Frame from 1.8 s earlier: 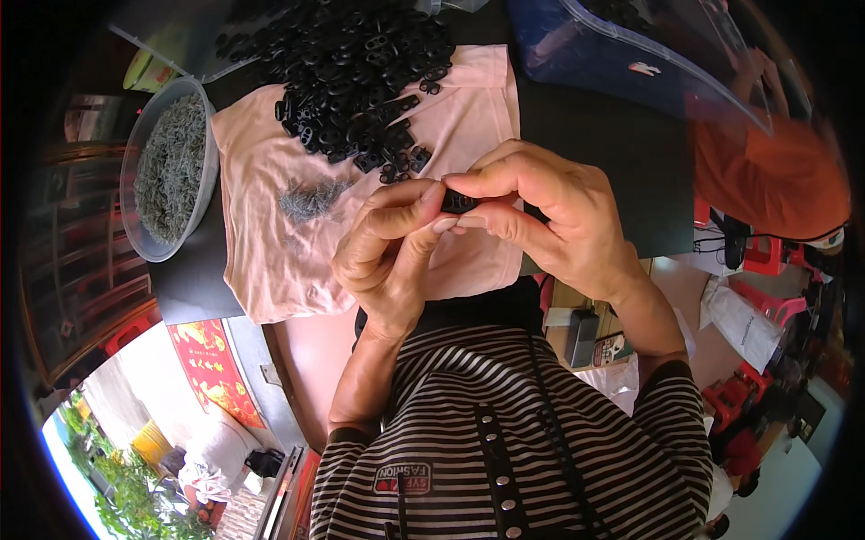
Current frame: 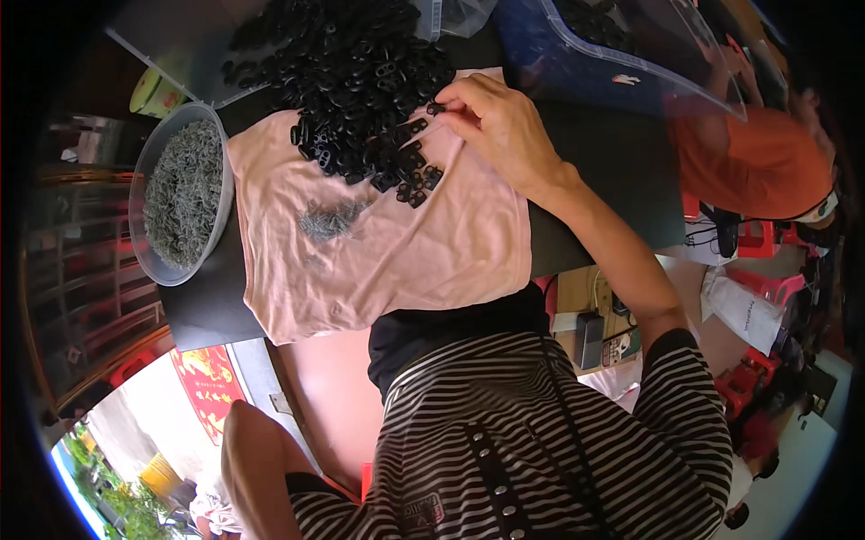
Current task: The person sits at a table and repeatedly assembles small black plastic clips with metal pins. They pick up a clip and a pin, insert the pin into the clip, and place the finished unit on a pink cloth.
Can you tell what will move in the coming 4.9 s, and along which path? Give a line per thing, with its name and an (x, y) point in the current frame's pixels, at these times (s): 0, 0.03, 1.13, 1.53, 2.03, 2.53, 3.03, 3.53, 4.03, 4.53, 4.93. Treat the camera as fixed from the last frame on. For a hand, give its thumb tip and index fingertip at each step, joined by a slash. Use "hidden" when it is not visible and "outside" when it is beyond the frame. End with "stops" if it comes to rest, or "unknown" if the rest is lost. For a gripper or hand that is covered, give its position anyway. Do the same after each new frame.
small black plastic clip insert: (435, 108) (435, 109) (428, 269) (442, 294) (426, 296) (375, 274) (371, 255) (398, 244) (429, 222) (437, 223) (439, 223)
small metal spring pin: hidden hidden hidden hidden (366, 205) (371, 212) (380, 239) (396, 243) (437, 217) stops
left hand: (499, 496)/(510, 465) (498, 498)/(508, 467) (418, 272)/(423, 263) (442, 307)/(438, 290) (425, 308)/(419, 294) (376, 287)/(366, 275) (371, 266)/(365, 242) (385, 251)/(391, 243) (415, 233)/(403, 203) (427, 233)/(414, 207) (429, 235)/(415, 207)
right hand: (448, 115)/(448, 102) (449, 116)/(448, 102) (433, 253)/(420, 240) (381, 194)/(375, 188) (386, 194)/(389, 187) (389, 207)/(390, 196) (392, 228)/(396, 219) (409, 245)/(397, 229) (454, 211)/(445, 202) (457, 213)/(446, 204) (461, 212)/(450, 208)

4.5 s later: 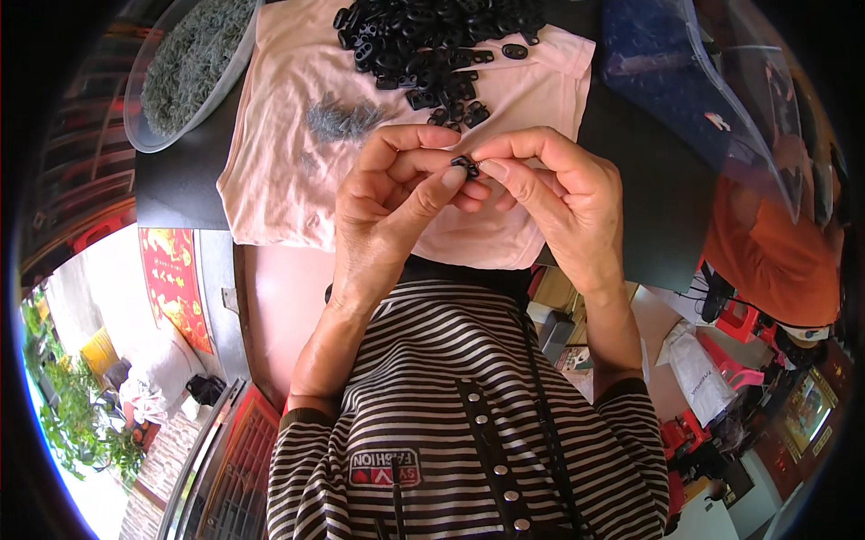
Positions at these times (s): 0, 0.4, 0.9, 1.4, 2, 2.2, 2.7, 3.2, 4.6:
small black plastic clip insert: (465, 166) (467, 167) (470, 170) (469, 172) (463, 171) (461, 171) (460, 162) (460, 158) (492, 190)
small metal spring pin: (477, 163) (479, 164) (481, 168) (481, 168) (476, 168) (474, 167) (472, 159) (470, 151) (507, 198)
left hand: (453, 171)/(448, 138) (456, 174)/(450, 138) (457, 174)/(451, 137) (456, 177)/(453, 141) (454, 178)/(448, 141) (450, 178)/(445, 141) (457, 171)/(452, 130) (440, 162)/(449, 140) (490, 199)/(494, 188)
right hand: (497, 164)/(488, 149) (503, 165)/(491, 155) (501, 168)/(491, 157) (501, 170)/(491, 159) (495, 169)/(489, 157) (495, 168)/(486, 156) (489, 168)/(484, 152) (489, 158)/(483, 137) (532, 67)/(530, 55)

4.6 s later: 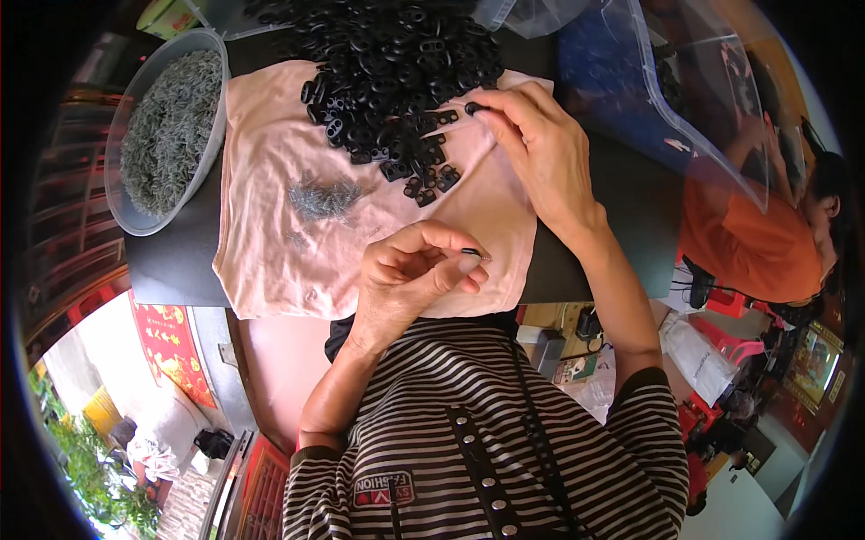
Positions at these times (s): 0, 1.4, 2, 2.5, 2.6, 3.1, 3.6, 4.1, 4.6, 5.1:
small black plastic clip insert: (470, 251) (473, 222) (461, 221) (460, 220) (457, 222) (458, 218) (478, 246) (484, 245) hidden hidden
small metal spring pin: (485, 256) (490, 225) hidden hidden hidden hidden hidden hidden hidden hidden
black oval plastic clip shell: (474, 108) (510, 206) (487, 222) (476, 224) (473, 226) (472, 225) (492, 255) (490, 257) (489, 247) hidden
left hand: (470, 260)/(472, 248) (467, 232)/(474, 224) (461, 238)/(461, 220) (454, 239)/(463, 211) (452, 241)/(461, 214) (441, 236)/(463, 214) (464, 269)/(457, 213) (469, 272)/(464, 229) (470, 257)/(471, 225) (487, 241)/(497, 222)
right hand: (494, 119)/(492, 108) (540, 208)/(512, 180) (509, 231)/(501, 199) (498, 230)/(491, 201) (492, 234)/(486, 206) (475, 248)/(481, 207) (497, 271)/(501, 230) (496, 275)/(504, 230) (497, 261)/(501, 227) (742, 129)/(752, 109)

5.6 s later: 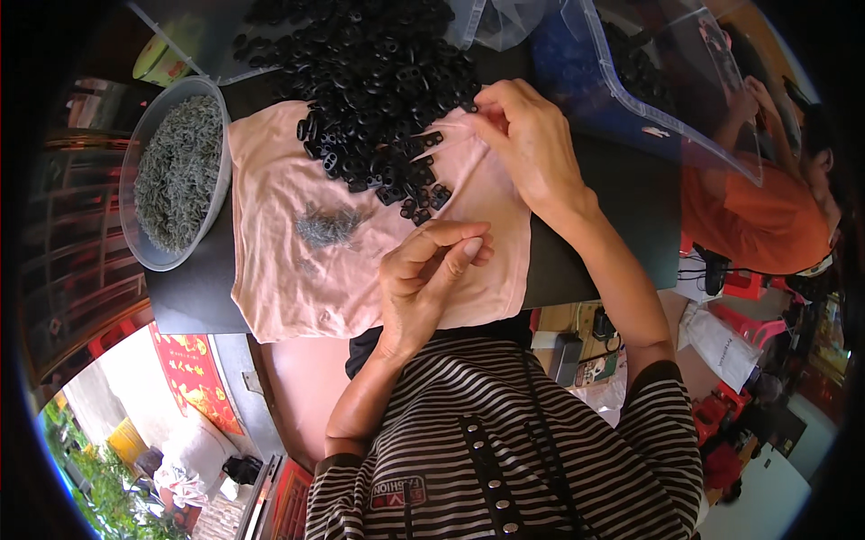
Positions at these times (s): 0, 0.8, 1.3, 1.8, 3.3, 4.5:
small black plastic clip insert: (470, 107) (470, 244) (466, 349) (396, 289) (422, 262) (424, 255)
small metal spring pin: hidden hidden (378, 254) (400, 256) (439, 257) (444, 253)
left hand: (473, 246)/(483, 229) (425, 266)/(440, 248) (472, 352)/(474, 338) (396, 293)/(403, 273) (412, 265)/(430, 257) (429, 261)/(432, 251)
right hand: (482, 115)/(491, 109) (461, 256)/(441, 252) (404, 250)/(399, 242) (418, 256)/(410, 244) (454, 258)/(443, 239) (410, 190)/(401, 178)

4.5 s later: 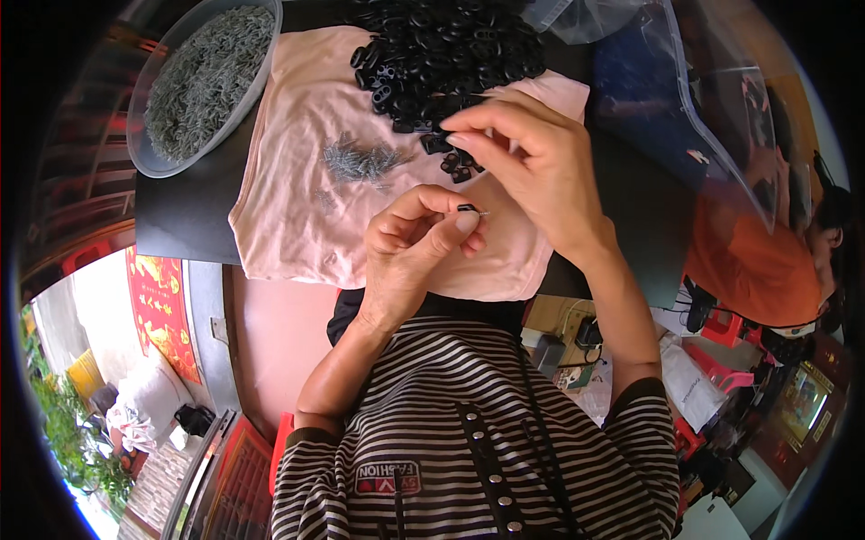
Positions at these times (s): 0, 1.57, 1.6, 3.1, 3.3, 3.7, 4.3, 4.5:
small black plastic clip insert: (468, 208) (492, 234) (491, 234) (474, 206) (481, 213) (476, 208) (458, 184) (460, 182)
small metal spring pin: (484, 213) (507, 240) (507, 240) (491, 206) (500, 213) (495, 209) (473, 187) hidden
black oval plastic clip shell: (435, 144) (420, 148) (419, 148) (516, 176) (509, 183) (511, 172) (488, 183) (487, 184)
left hand: (467, 217)/(470, 210) (489, 251)/(495, 236) (489, 251)/(494, 236) (474, 223)/(480, 199) (479, 227)/(486, 204) (477, 222)/(482, 201) (456, 198)/(461, 185) (458, 197)/(463, 183)
right hand: (467, 141)/(460, 126) (433, 156)/(429, 137) (432, 158)/(429, 139) (518, 190)/(524, 161) (510, 200)/(518, 170) (518, 187)/(519, 157) (505, 191)/(490, 158) (503, 195)/(492, 164)

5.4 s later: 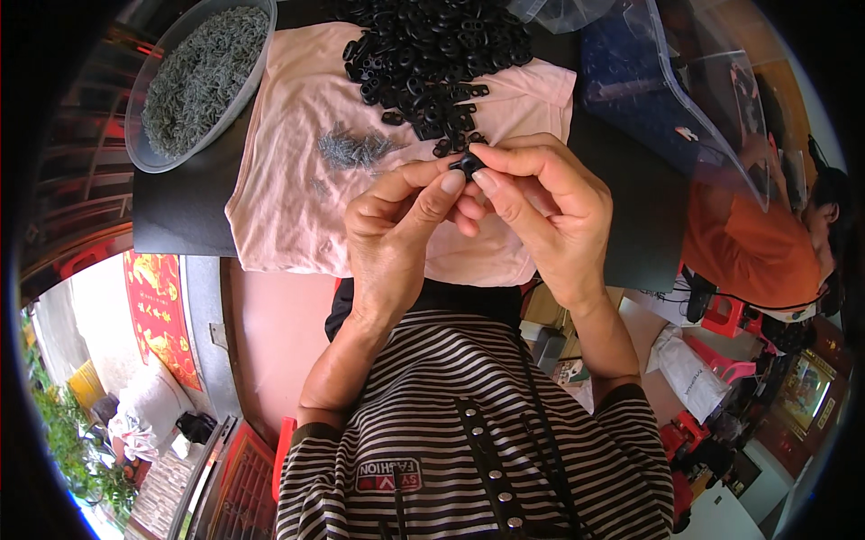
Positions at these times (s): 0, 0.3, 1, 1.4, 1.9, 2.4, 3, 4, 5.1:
small black plastic clip insert: (456, 166) (457, 164) (493, 168) (515, 206) hidden hidden hidden hidden hidden
black oval plastic clip shell: (472, 166) (469, 161) (504, 171) (523, 209) (525, 218) (734, 125) hidden hidden hidden
small black plastic clip insert: (392, 119) (392, 119) (392, 119) (392, 119) (392, 119) (392, 119) (394, 119) (435, 239) (426, 181)
small metal spring pin: hidden hidden hidden hidden hidden hidden hidden (395, 145) (450, 168)
left hand: (451, 181)/(465, 165) (449, 174)/(471, 163) (481, 190)/(482, 140) (503, 231)/(507, 191) (510, 235)/(514, 202) (414, 151)/(416, 122) (392, 126)/(387, 114) (433, 250)/(433, 230) (425, 192)/(428, 167)
right hand: (493, 177)/(484, 151) (492, 171)/(482, 144) (510, 196)/(517, 149) (532, 226)/(531, 180) (531, 231)/(530, 196) (723, 128)/(734, 110) (740, 107)/(738, 94) (420, 146)/(422, 138) (471, 170)/(465, 157)

